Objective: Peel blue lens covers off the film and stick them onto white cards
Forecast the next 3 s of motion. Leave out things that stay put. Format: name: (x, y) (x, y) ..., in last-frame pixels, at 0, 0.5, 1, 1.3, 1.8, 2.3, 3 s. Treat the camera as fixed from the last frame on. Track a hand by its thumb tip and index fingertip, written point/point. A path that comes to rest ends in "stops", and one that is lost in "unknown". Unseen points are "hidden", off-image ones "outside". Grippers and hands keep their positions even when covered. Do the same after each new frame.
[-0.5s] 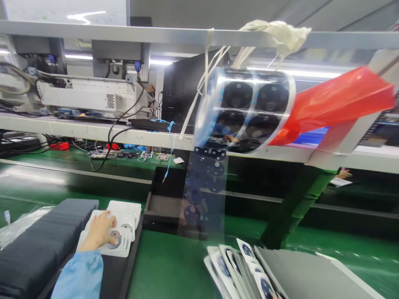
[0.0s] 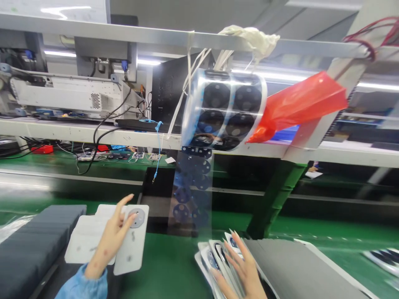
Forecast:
white card with camera ring: (132, 238) (159, 253) (164, 262) (174, 266) (173, 268) stops
round blue lens cover: hidden (176, 225) (173, 241) (179, 235) (180, 236) (177, 240) (176, 240)
left hand: (134, 212)/(132, 201) (159, 228)/(163, 228) (172, 240)/(167, 247) (170, 247)/(176, 248) (169, 250)/(176, 252) (166, 249)/(175, 256) (164, 251)/(174, 258)
right hand: (214, 253)/(228, 227) (186, 232)/(203, 207) (196, 230)/(220, 205) (186, 243)/(177, 231) (189, 251)/(178, 247) (188, 253)/(178, 251) (186, 256)/(175, 251)

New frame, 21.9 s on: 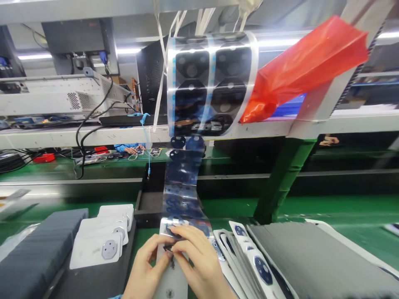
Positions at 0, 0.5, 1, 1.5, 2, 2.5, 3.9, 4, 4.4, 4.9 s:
white card with camera ring: (172, 267) (136, 237) (123, 236) (177, 265) (179, 269) (179, 271) (176, 266) (177, 266) (180, 273) (182, 274)
round blue lens cover: hidden hidden hidden (180, 244) (179, 252) (179, 253) (169, 248) (169, 248) (178, 255) (179, 257)
left hand: (171, 249)/(176, 242) (128, 233)/(132, 218) (108, 238)/(110, 225) (164, 250)/(149, 225) (170, 258)/(170, 238) (168, 260)/(169, 237) (169, 252)/(162, 245) (170, 252)/(162, 245) (177, 259)/(173, 250) (179, 262)/(177, 255)

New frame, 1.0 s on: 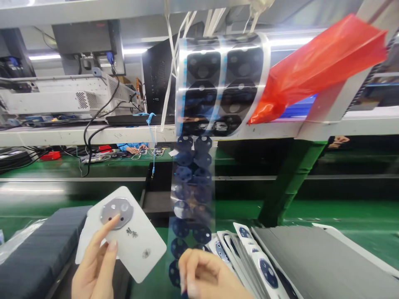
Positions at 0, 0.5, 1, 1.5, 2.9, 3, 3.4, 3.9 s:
white card with camera ring: (130, 233) (182, 263) (184, 267) (184, 269) (182, 264) (182, 264) (186, 271) (187, 272)
round blue lens cover: hidden (187, 243) (185, 251) (185, 252) (175, 246) (174, 246) (183, 253) (184, 255)
left hand: (115, 234)/(116, 222) (170, 248)/(154, 223) (176, 256)/(175, 237) (174, 258)/(174, 236) (175, 251)/(167, 243) (176, 251)/(166, 243) (182, 257)/(178, 249) (185, 261)/(181, 254)

